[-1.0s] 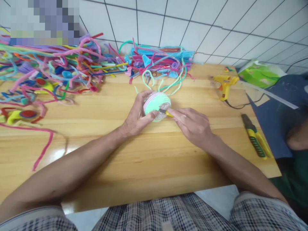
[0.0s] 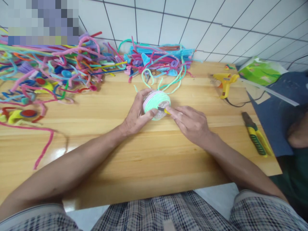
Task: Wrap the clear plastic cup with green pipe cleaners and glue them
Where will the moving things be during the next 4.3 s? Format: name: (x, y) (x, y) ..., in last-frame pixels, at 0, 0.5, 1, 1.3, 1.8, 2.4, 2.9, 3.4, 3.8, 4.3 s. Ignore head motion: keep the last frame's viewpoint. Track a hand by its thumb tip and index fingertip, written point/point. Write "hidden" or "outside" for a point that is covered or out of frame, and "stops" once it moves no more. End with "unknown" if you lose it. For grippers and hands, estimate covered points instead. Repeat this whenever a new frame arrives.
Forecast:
left hand: (157, 113)/(152, 92) (157, 112)/(152, 91) (156, 113)/(153, 92) (156, 113)/(153, 92) (156, 113)/(154, 92) (156, 112)/(154, 92) (159, 119)/(156, 91) (158, 120)/(156, 92) (158, 120)/(156, 92) (160, 123)/(158, 91)

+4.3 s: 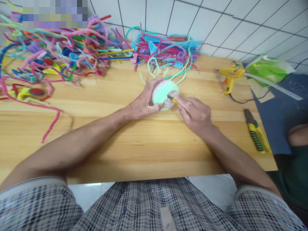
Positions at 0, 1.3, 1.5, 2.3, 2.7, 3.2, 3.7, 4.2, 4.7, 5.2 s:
yellow utility knife: (180, 105) (180, 105) (181, 105) (181, 106) (198, 92) (201, 81) stops
right hand: (180, 105)/(172, 98) (180, 105)/(172, 97) (180, 105)/(172, 97) (182, 107)/(172, 99) (194, 91)/(192, 82) (169, 112)/(162, 100) (170, 110)/(159, 100) (170, 110)/(159, 102) (168, 111)/(159, 105) (166, 114)/(158, 106)

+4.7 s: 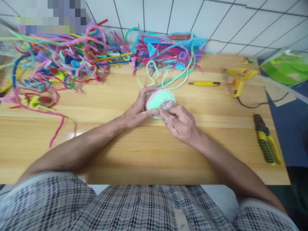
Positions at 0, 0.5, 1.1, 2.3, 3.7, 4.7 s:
left hand: (157, 116)/(158, 90) (157, 113)/(157, 91) (156, 112)/(157, 89) (164, 113)/(164, 87) (160, 112)/(160, 86) (158, 113)/(161, 86)
right hand: (165, 118)/(155, 112) (163, 120)/(155, 113) (162, 123)/(157, 115) (163, 117)/(172, 94) (159, 114)/(168, 89) (157, 115)/(167, 89)

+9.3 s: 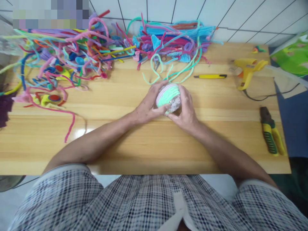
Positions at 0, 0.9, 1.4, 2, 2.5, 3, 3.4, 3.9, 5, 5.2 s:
plastic cup wrapped in green and pink pipe cleaners: (168, 98) (169, 99) (163, 83) (147, 45) (157, 72) (171, 99) (171, 102) (170, 100) stops
left hand: (168, 111)/(169, 82) (169, 112)/(171, 83) (161, 94)/(159, 63) (129, 48)/(129, 16) (148, 75)/(149, 55) (173, 103)/(169, 83) (172, 110)/(169, 86) (171, 111)/(169, 85) (170, 111)/(169, 86) (169, 108)/(166, 84)
right hand: (164, 113)/(178, 86) (165, 114)/(179, 87) (170, 114)/(186, 85) (145, 93)/(146, 94) (183, 91)/(182, 90) (207, 81)/(207, 82) (212, 77)/(212, 80) (180, 107)/(191, 79) (165, 115)/(179, 90) (165, 115)/(183, 87)

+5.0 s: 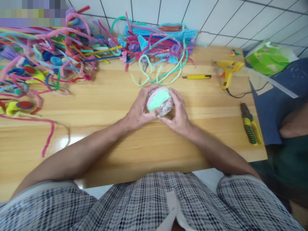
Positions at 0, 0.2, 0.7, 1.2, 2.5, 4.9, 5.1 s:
plastic cup wrapped in green and pink pipe cleaners: (160, 102) (158, 100) (159, 100) (159, 100) (157, 100) (159, 94) (161, 93)
left hand: (162, 112)/(159, 88) (160, 110)/(156, 85) (159, 109)/(154, 84) (161, 109)/(156, 84) (159, 111)/(157, 83) (135, 114)/(134, 115) unknown
right hand: (157, 116)/(169, 90) (156, 116)/(172, 88) (186, 110)/(193, 113) (214, 114)/(230, 116) (151, 114)/(163, 85) (150, 106)/(163, 79) (152, 105)/(167, 79)

